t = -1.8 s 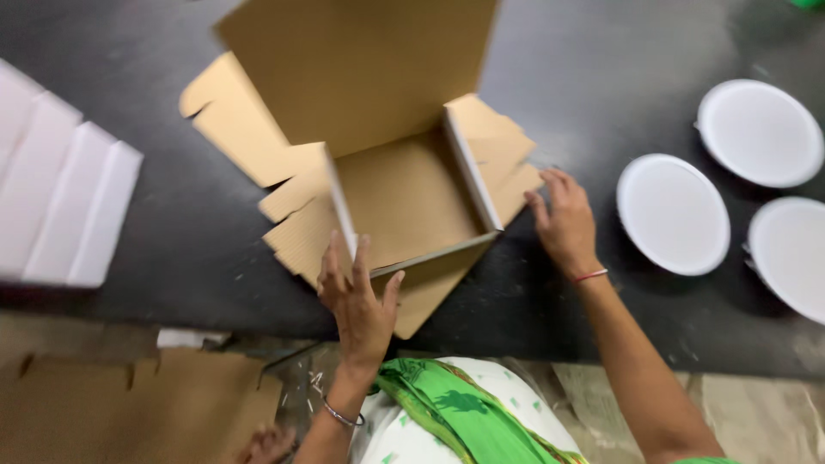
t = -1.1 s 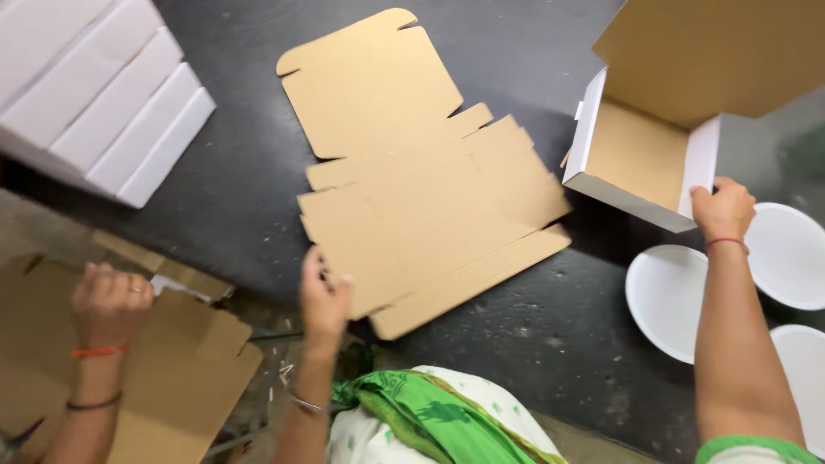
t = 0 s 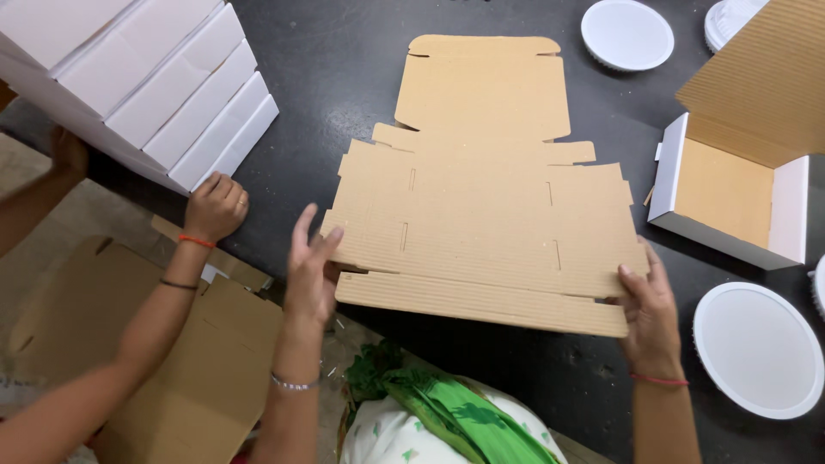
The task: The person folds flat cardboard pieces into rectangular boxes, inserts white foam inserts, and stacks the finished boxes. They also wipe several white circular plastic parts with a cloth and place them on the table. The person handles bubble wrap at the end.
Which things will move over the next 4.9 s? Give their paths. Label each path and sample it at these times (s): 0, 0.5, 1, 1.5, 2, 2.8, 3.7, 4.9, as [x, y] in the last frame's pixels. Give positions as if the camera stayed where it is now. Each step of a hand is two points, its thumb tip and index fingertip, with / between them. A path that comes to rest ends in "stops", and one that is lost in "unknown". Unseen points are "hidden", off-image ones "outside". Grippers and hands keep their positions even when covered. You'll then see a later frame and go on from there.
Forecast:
foldable cardboard box blank: [481, 180] [480, 188] [478, 189] [484, 209] [469, 207] [466, 220] [472, 219] [479, 204]
left hand: [340, 234]/[333, 212] [447, 285]/[437, 239] [434, 208]/[408, 190] [435, 205]/[397, 174] [443, 223]/[427, 193] [407, 146]/[416, 190] [419, 353]/[420, 321] [387, 163]/[418, 179]
right hand: [620, 276]/[620, 250] [529, 275]/[555, 242] [549, 222]/[539, 216] [538, 208]/[558, 196] [509, 222]/[532, 194] [581, 163]/[542, 198] [483, 387]/[482, 359] [492, 327]/[479, 316]

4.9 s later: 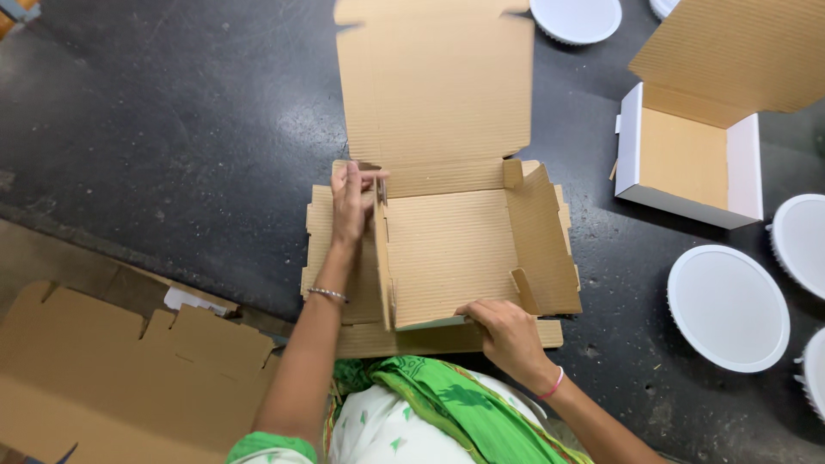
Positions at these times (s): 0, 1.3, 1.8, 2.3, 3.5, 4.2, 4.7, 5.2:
foldable cardboard box blank: [447, 200] [449, 208] [435, 213] [439, 207] [454, 200] [490, 216] [489, 208] [485, 192]
left hand: [346, 167]/[382, 179] [410, 222]/[372, 191] [399, 253]/[358, 235] [423, 284]/[429, 264] [417, 179]/[417, 151] [434, 293]/[423, 294] [430, 305]/[435, 303] [429, 273]/[426, 227]
right hand: [476, 322]/[462, 314] [454, 342]/[444, 332] [456, 327]/[448, 290] [456, 312]/[464, 292] [545, 303]/[508, 265] [539, 288]/[513, 261] [520, 279]/[499, 270] [486, 229]/[474, 218]

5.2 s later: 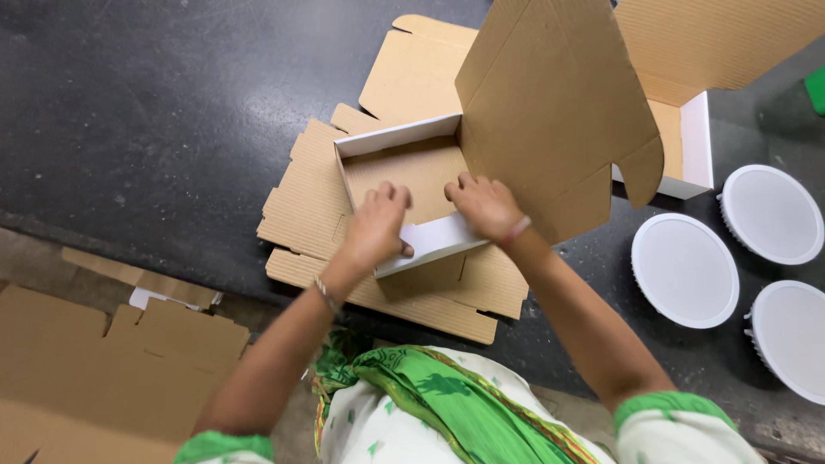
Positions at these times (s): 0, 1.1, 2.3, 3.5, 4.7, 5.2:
foldable cardboard box blank: [462, 168] [372, 88] [229, 49] stops
foldable cardboard box blank: [316, 200] [316, 200] [433, 182] [442, 193] [429, 184] [434, 183]
left hand: [409, 251]/[405, 206] [366, 188]/[352, 191] [310, 274]/[308, 248] [372, 163]/[366, 171] [394, 137]/[391, 152] [291, 191]/[313, 194]
right hand: [463, 206]/[451, 197] [444, 235]/[448, 214] [577, 275]/[568, 253] [515, 177]/[504, 177] [460, 159]/[463, 167] [609, 191]/[565, 197]

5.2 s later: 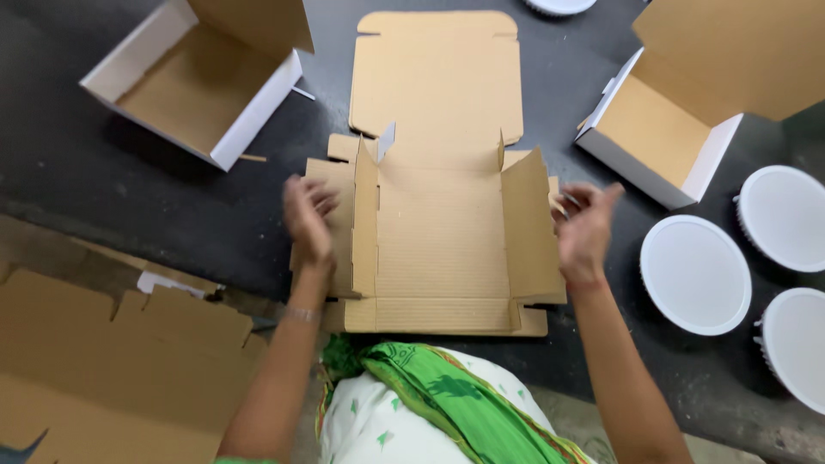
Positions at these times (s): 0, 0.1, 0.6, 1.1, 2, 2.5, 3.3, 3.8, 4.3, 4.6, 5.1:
left hand: [295, 186]/[318, 189] [265, 254]/[291, 258] [406, 340]/[414, 306] [382, 290]/[382, 264] [352, 141]/[380, 147] [385, 150]/[363, 135] [371, 189]/[365, 172] [377, 210]/[344, 179] [385, 208]/[367, 188] [379, 210]/[364, 192] [397, 204]/[368, 185]
right hand: [620, 192]/[575, 197] [631, 242]/[593, 249] [469, 342]/[475, 318] [467, 311]/[449, 290] [469, 295]/[455, 287] [470, 299]/[452, 287] [465, 312]/[408, 286] [461, 313]/[409, 293] [457, 312]/[408, 295] [436, 313]/[393, 266] [434, 312]/[405, 273]

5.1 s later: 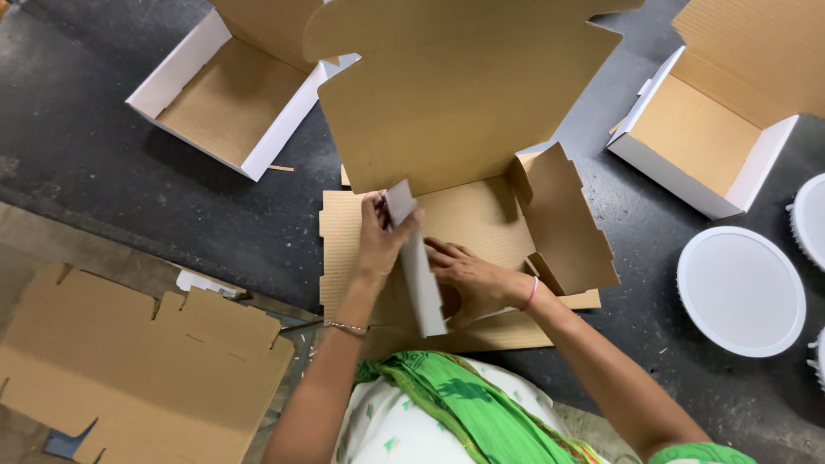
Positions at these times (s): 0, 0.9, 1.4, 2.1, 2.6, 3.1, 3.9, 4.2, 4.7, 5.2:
foldable cardboard box blank: [458, 191] [456, 191] [461, 190] [450, 172] [445, 176] [446, 173] [468, 158] [518, 174] [520, 169] [516, 152]
left hand: [420, 212]/[391, 192] [417, 207]/[378, 185] [434, 223]/[379, 189] [449, 276]/[451, 239] [452, 266]/[455, 250] [440, 252]/[433, 236] [462, 300]/[446, 279] [443, 268]/[444, 271] [482, 297]/[461, 288] [451, 249]/[448, 222]
right hand: [456, 322]/[427, 281] [443, 310]/[444, 281] [473, 320]/[482, 312] [493, 286]/[485, 246] [470, 277]/[476, 259] [468, 274]/[480, 269] [550, 244]/[531, 231] [539, 263]/[526, 248] [556, 249]/[535, 242] [537, 222]/[513, 200]

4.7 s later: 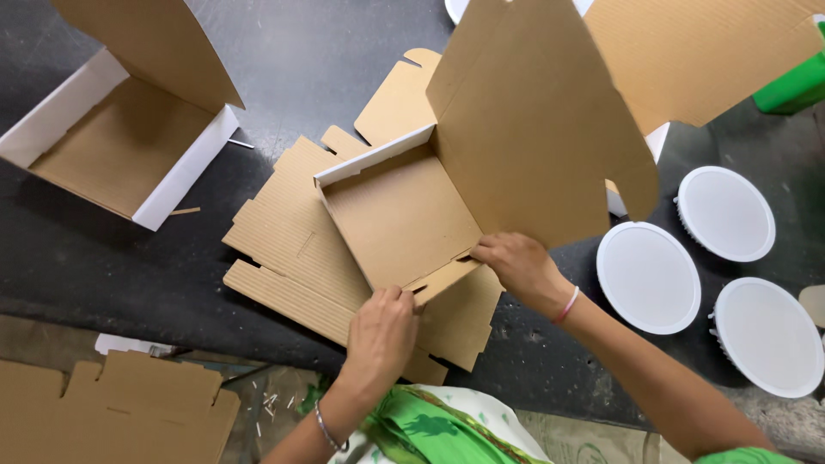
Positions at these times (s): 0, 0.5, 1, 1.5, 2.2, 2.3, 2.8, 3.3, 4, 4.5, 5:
foldable cardboard box blank: [449, 187] [446, 171] [444, 188] [427, 183] [96, 90] [112, 89] stops
foldable cardboard box blank: [299, 232] [299, 232] [299, 232] [299, 232] [299, 232] [396, 215] [372, 225] [365, 240] [398, 217] [401, 214] [401, 221]
left hand: [428, 313]/[408, 307] [396, 269]/[390, 243] [429, 270]/[418, 268] [418, 276]/[417, 267] [168, 170]/[153, 139] [222, 185]/[209, 163] [252, 273]/[232, 257] [250, 335]/[235, 310] [338, 320]/[331, 289] [408, 316]/[383, 271] [351, 201]/[335, 189]
right hand: [491, 257]/[472, 253] [474, 234]/[449, 215] [451, 265]/[447, 244] [445, 259]/[441, 238] [414, 294]/[414, 279] [448, 286]/[457, 265] [489, 302]/[512, 278] [503, 299]/[510, 267] [482, 306]/[496, 257] [417, 289]/[428, 260] [467, 210]/[464, 200]

